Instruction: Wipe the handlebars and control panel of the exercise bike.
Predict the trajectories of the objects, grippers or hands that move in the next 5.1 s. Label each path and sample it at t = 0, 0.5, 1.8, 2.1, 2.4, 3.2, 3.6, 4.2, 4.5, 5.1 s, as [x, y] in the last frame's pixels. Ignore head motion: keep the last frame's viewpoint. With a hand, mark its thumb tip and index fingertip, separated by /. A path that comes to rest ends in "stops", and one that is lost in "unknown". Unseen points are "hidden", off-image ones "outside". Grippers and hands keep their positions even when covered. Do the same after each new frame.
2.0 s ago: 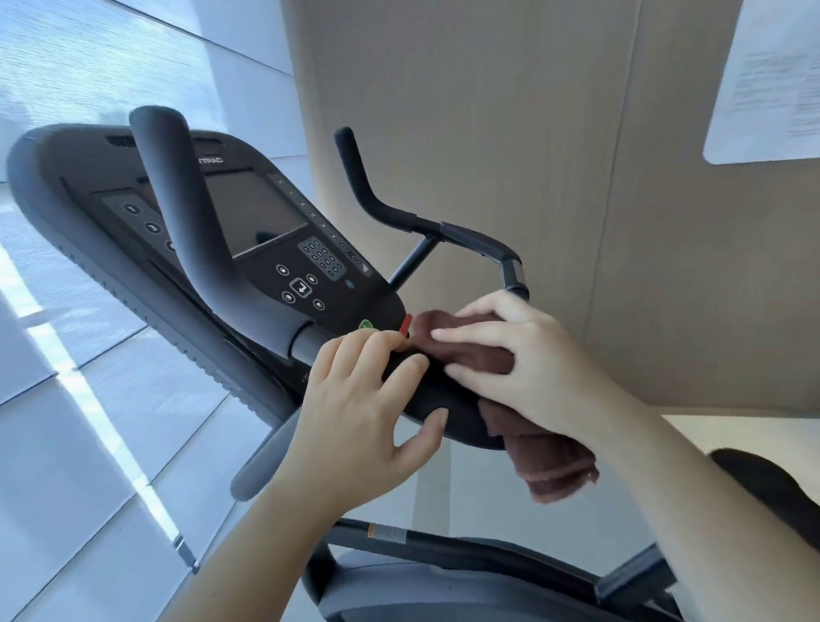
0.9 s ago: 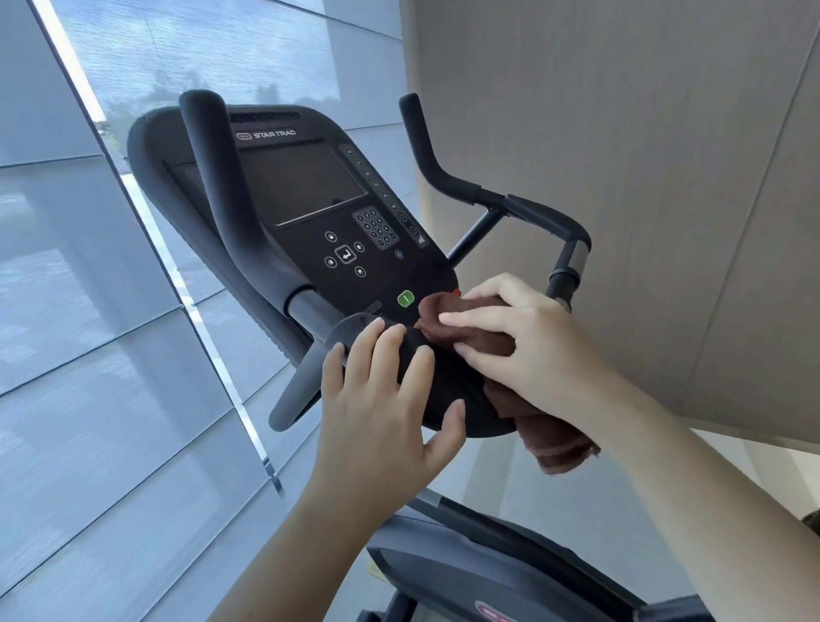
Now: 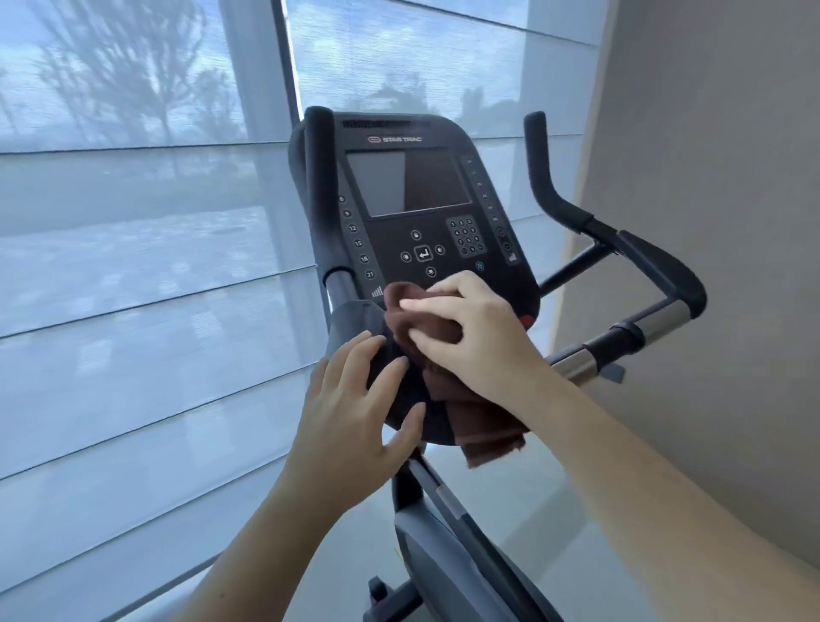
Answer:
brown cleaning cloth: [446, 369] [430, 365] [524, 401] [545, 388] [542, 397] [520, 403] [582, 370] [638, 339] [663, 327] [677, 319]
left hand: [414, 397]/[393, 368] [382, 393]/[358, 359] [481, 395]/[452, 377] [485, 400]/[459, 378] [483, 400]/[458, 378] [485, 396]/[467, 382] [526, 404]/[500, 382] [588, 364]/[583, 353] [601, 360]/[593, 350] [627, 348]/[620, 338]
right hand: [412, 332]/[402, 302] [390, 328]/[378, 299] [497, 380]/[480, 357] [515, 359]/[513, 336] [515, 385]/[508, 346] [509, 379]/[499, 362] [577, 346]/[565, 329] [631, 323]/[624, 309] [661, 309]/[652, 298] [671, 295]/[663, 290]

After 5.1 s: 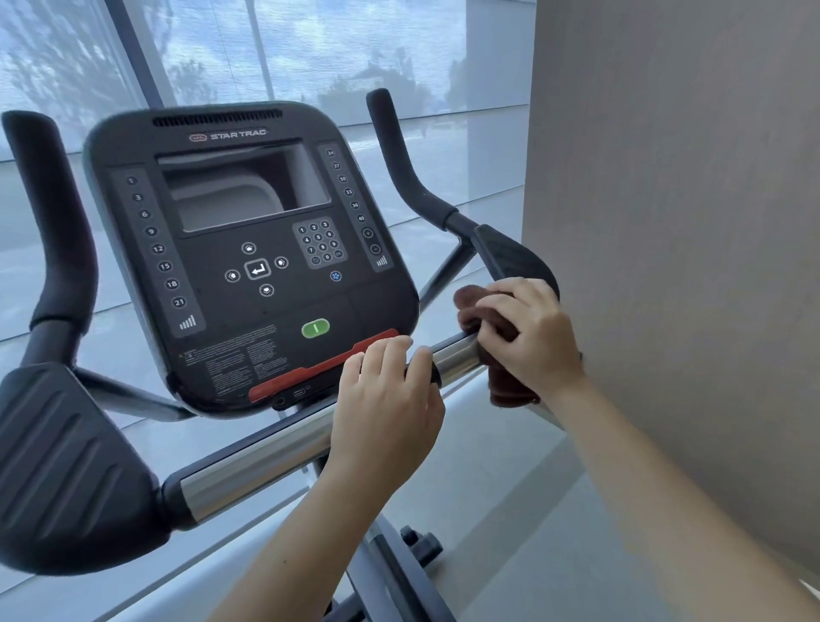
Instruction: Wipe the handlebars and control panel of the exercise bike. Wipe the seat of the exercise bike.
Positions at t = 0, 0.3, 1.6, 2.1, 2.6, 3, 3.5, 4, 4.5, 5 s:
brown cleaning cloth: [497, 341] [481, 346] outside outside outside outside outside outside outside outside
left hand: [421, 387]/[414, 375] [442, 378]/[439, 361] outside outside outside outside outside outside outside outside
right hand: [490, 313]/[483, 306] [474, 325]/[471, 310] outside outside outside outside outside outside outside outside

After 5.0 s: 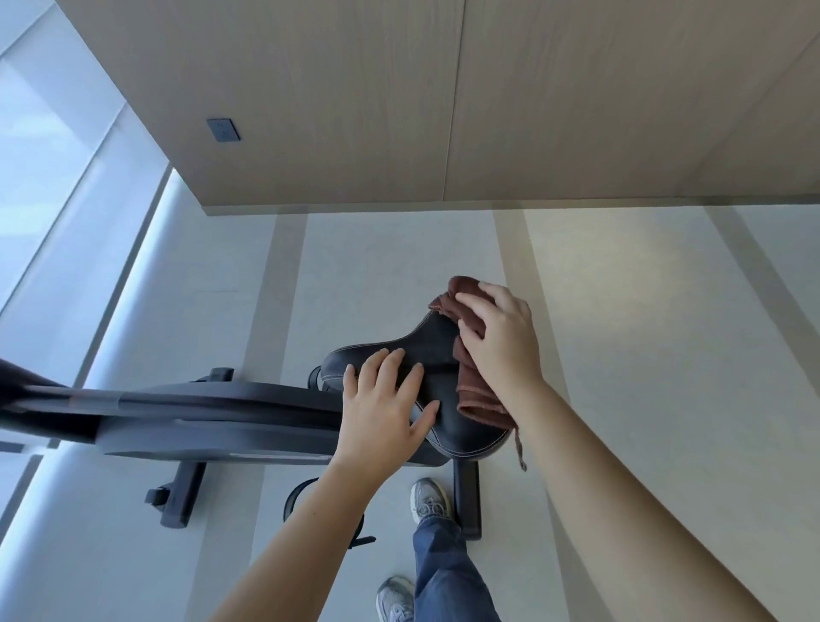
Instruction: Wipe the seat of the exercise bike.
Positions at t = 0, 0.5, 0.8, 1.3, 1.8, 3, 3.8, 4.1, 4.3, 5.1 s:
brown cleaning cloth: [474, 353] [484, 346] [493, 410] [502, 404] [524, 417] [487, 302] [510, 376] [472, 383] [433, 373] [403, 368]
left hand: [430, 402]/[411, 376] [444, 415]/[419, 377] [444, 413]/[419, 377] [444, 413]/[419, 379] [445, 413]/[420, 380] [445, 394]/[421, 369] [444, 416]/[421, 379] [406, 399]/[393, 368] [369, 405]/[357, 364] [324, 422]/[307, 383]
right hand: [464, 315]/[459, 290] [477, 306]/[471, 283] [495, 391]/[491, 360] [512, 375]/[514, 347] [525, 389]/[529, 370] [451, 299]/[442, 288] [510, 341]/[516, 320] [462, 369]/[449, 342] [411, 367]/[389, 351] [365, 368]/[342, 351]

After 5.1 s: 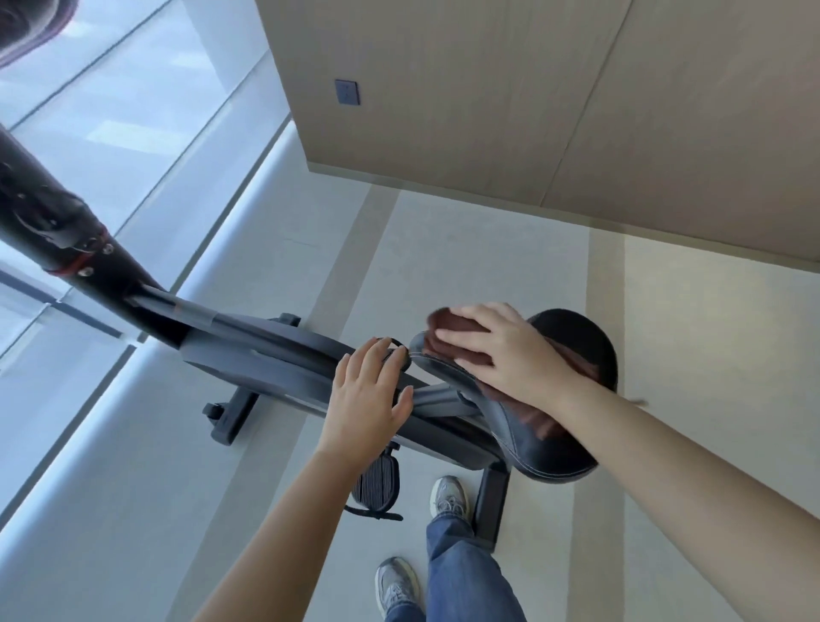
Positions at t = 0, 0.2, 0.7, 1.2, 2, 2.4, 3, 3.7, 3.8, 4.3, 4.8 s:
brown cleaning cloth: [500, 367] [486, 363] [508, 322] [523, 314] [541, 330] [577, 326] [600, 440] [548, 423] [528, 404] [502, 409] [516, 418]
left hand: [403, 395]/[397, 354] [409, 395]/[396, 354] [483, 388]/[433, 345] [502, 375]/[433, 342] [503, 379]/[435, 345] [502, 378]/[434, 344] [501, 384]/[436, 344] [442, 379]/[430, 345] [417, 382]/[418, 345] [383, 431]/[384, 391] [407, 475]/[407, 432]
right hand: [460, 356]/[441, 332] [449, 348]/[427, 328] [459, 328]/[448, 322] [471, 328]/[467, 328] [494, 334]/[481, 329] [534, 320]/[514, 312] [616, 408]/[628, 390] [534, 397]/[535, 367] [497, 397]/[492, 362] [487, 405]/[454, 371] [494, 417]/[476, 382]

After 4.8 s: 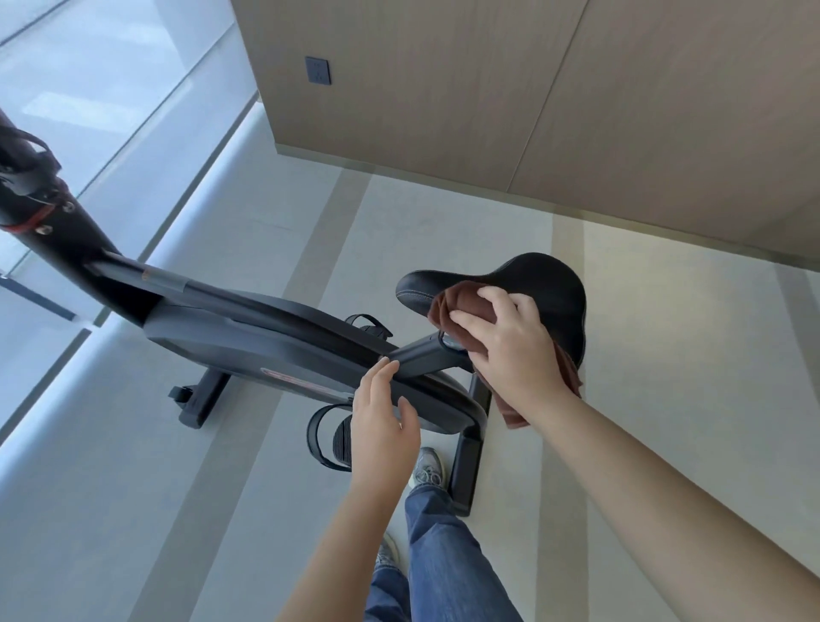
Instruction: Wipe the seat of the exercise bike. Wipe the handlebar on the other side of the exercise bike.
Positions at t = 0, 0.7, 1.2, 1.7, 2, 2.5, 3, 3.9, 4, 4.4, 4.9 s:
brown cleaning cloth: [497, 344] [560, 382] outside outside outside [726, 62] outside outside outside outside outside
left hand: [397, 400]/[396, 362] [488, 382]/[483, 339] [773, 397]/[761, 354] outside [751, 168]/[741, 136] [676, 75]/[664, 51] outside outside outside outside outside
right hand: [477, 345]/[460, 312] [554, 380]/[548, 344] outside outside outside [712, 45]/[706, 16] outside outside outside outside outside

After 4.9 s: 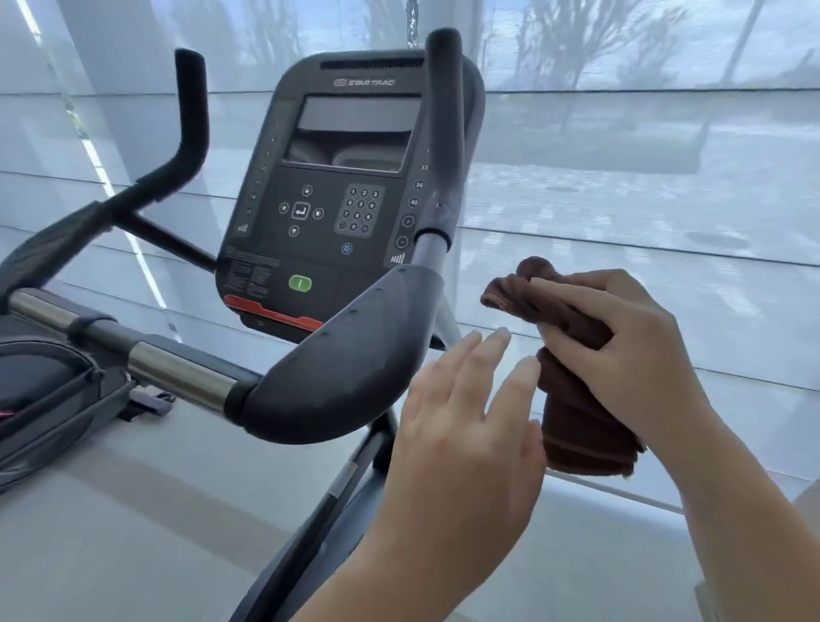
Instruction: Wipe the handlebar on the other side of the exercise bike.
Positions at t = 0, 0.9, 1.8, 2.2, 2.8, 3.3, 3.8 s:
brown cleaning cloth: [571, 364] [235, 398] [165, 382] [225, 388] [326, 381] [300, 411] [299, 425]
left hand: [524, 415]/[523, 361] [135, 379]/[158, 340] [127, 358]/[149, 333] [169, 383]/[205, 336] [242, 373]/[269, 335] [239, 375]/[268, 338] [236, 407]/[265, 357]
right hand: [541, 324]/[526, 279] [178, 336]/[216, 311] [126, 383]/[155, 326] [233, 419]/[217, 386] [295, 341]/[292, 306] [285, 384]/[278, 356] [292, 401]/[284, 372]

